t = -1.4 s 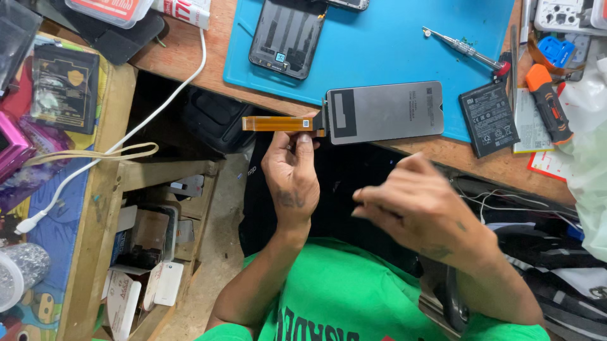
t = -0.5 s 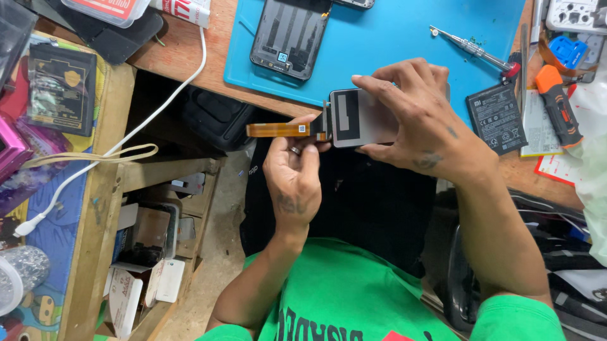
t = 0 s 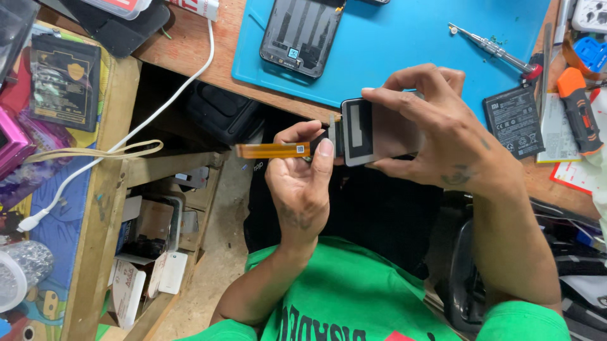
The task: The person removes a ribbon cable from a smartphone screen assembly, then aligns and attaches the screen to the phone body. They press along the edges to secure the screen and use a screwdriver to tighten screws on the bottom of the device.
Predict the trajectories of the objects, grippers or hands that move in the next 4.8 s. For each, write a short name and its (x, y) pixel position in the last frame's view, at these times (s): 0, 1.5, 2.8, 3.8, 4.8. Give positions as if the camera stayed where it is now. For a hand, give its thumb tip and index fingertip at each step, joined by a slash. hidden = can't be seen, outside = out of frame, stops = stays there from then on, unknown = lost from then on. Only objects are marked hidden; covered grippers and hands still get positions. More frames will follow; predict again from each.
phone screen assembly with ribbon cable: (394, 128) (399, 166) (395, 176) (395, 178) (390, 164)
left hand: (327, 145)/(318, 124) (330, 173)/(339, 147) (340, 196)/(343, 161) (345, 202)/(352, 164) (334, 170)/(353, 153)
right hand: (382, 167)/(366, 94) (387, 209)/(374, 127) (400, 221)/(368, 140) (394, 222)/(365, 141) (388, 204)/(361, 132)

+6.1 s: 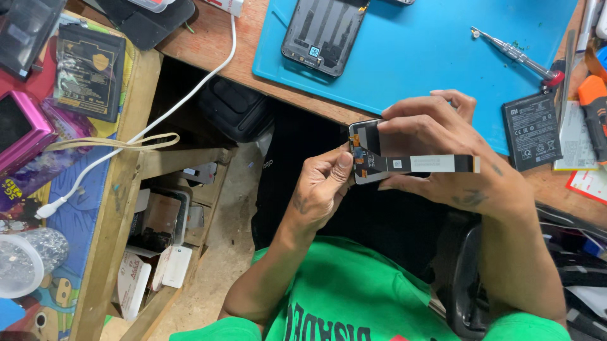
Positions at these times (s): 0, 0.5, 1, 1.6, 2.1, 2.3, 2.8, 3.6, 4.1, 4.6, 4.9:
left hand: (345, 153)/(375, 146) (343, 146)/(373, 147) (345, 147)/(371, 138) (348, 147)/(371, 134) (350, 148)/(368, 133) (350, 148)/(367, 131) (354, 148)/(368, 130) (355, 148)/(368, 133) (355, 149)/(367, 138) (356, 144)/(366, 143) (355, 139)/(365, 147)
right hand: (384, 193)/(383, 128) (402, 152)/(412, 152) (397, 147)/(411, 159) (396, 146)/(411, 156) (396, 146)/(411, 154) (395, 146)/(410, 154) (395, 145)/(410, 153) (393, 145)/(411, 154) stops

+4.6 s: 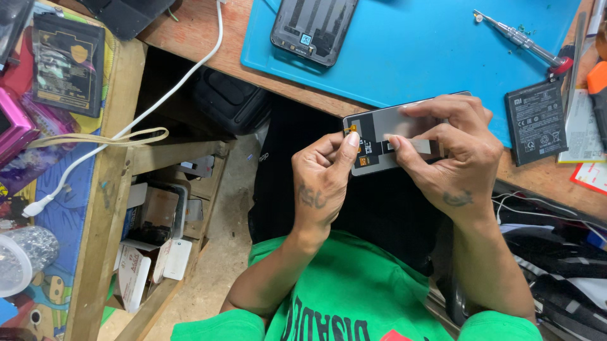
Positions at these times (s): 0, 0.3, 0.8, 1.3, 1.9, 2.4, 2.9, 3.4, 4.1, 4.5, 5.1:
phone screen assembly with ribbon cable: (408, 134) (407, 135) (408, 135) (407, 135) (407, 131) (428, 131) (435, 158) (439, 166) (517, 214) (590, 172) (519, 89)
left hand: (354, 136)/(365, 135) (353, 131)/(364, 140) (360, 144)/(363, 136) (365, 151)/(364, 137) (360, 149)/(359, 135) (363, 159)/(361, 141) (380, 178)/(374, 163) (375, 184)/(367, 169) (424, 216)/(420, 196) (353, 174)/(361, 139) (306, 130)/(311, 91)
right hand: (390, 140)/(414, 149) (390, 142)/(415, 147) (390, 143)/(414, 148) (390, 143)/(416, 148) (409, 147)/(436, 140) (444, 211)/(457, 184) (451, 180)/(446, 170) (567, 201)/(493, 189) (483, 275)/(515, 157) (566, 237)/(580, 103) (568, 121)/(476, 62)

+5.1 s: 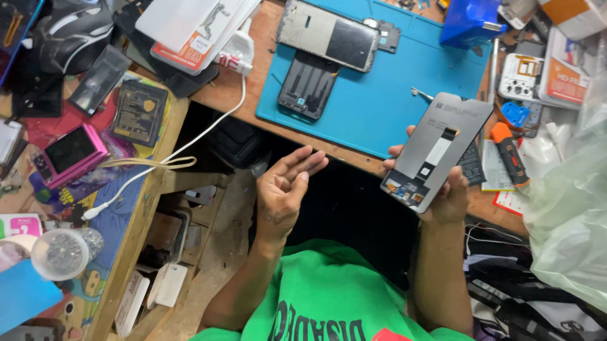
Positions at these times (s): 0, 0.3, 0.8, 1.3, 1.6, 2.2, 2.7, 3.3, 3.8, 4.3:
phone screen assembly with ribbon cable: (437, 152) (430, 148) (423, 141) (418, 135) (414, 135) (418, 136) (420, 137) (427, 138) (431, 140) (434, 141)
left hand: (305, 175)/(309, 149) (309, 168)/(300, 137) (312, 169)/(310, 147) (309, 171)/(309, 155) (316, 171)/(306, 143) (326, 172)/(314, 162) (311, 150)/(310, 138) (328, 71)/outside (310, 59)/(344, 9) (317, 59)/outside
right hand: (462, 172)/(414, 134) (455, 163)/(407, 133) (453, 150)/(403, 132) (452, 142)/(400, 134) (448, 142)/(397, 132) (452, 147)/(403, 129) (454, 146)/(405, 129) (464, 149)/(408, 130) (467, 151)/(413, 132) (469, 153)/(414, 133)

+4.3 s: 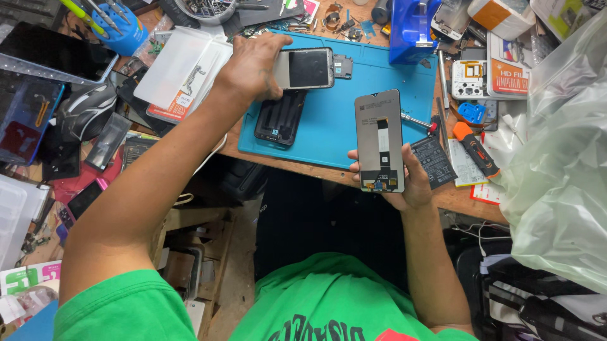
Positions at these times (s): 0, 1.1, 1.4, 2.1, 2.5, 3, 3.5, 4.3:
phone screen assembly with ribbon cable: (380, 141) (401, 141) (407, 140) (398, 139) (388, 136) (386, 135) (384, 135) (395, 128)
phone body frame, black and silver: (289, 69) (346, 126) (345, 137) (341, 152) (332, 152) (335, 158) (332, 162) (341, 167)
left hand: (277, 94)/(288, 40) (345, 157)/(316, 105) (350, 165)/(320, 119) (309, 137)/(324, 143) (306, 137)/(319, 141) (308, 143)/(348, 146) (303, 148)/(345, 151) (317, 163)/(352, 138)
right hand: (410, 145)/(364, 138) (418, 161)/(377, 130) (425, 161)/(385, 128) (418, 150)/(382, 130) (404, 147)/(370, 130) (399, 148)/(370, 129) (403, 145)/(368, 128) (400, 140)/(377, 127)

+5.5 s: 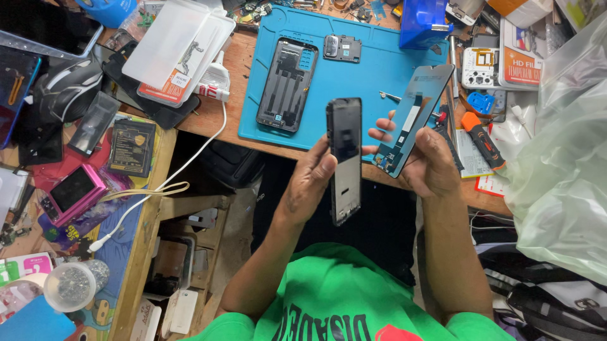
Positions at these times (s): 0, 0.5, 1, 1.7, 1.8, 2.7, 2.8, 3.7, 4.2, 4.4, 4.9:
phone screen assembly with ribbon cable: (414, 119) (414, 127) (377, 155) (378, 148) (378, 144) (356, 133) (354, 133) (347, 136) (342, 137) stops
phone body frame, black and silver: (345, 160) (322, 143) (320, 134) (328, 134) (329, 134) (330, 136) (328, 136) (323, 140) (321, 143) stops
left hand: (331, 158)/(356, 130) (300, 141)/(324, 117) (311, 157)/(313, 104) (335, 166)/(299, 89) (339, 163)/(299, 84) (352, 174)/(328, 101) (349, 176)/(326, 103) (349, 176)/(335, 121) (349, 174)/(334, 124) (349, 174)/(335, 120) (347, 175)/(331, 123)
right hand: (429, 133)/(396, 117) (413, 164)/(411, 118) (375, 202)/(395, 132) (382, 196)/(395, 127) (382, 192)/(393, 123) (370, 185)/(368, 107) (368, 185)/(368, 106) (363, 188)/(361, 111) (362, 186)/(358, 111) stops

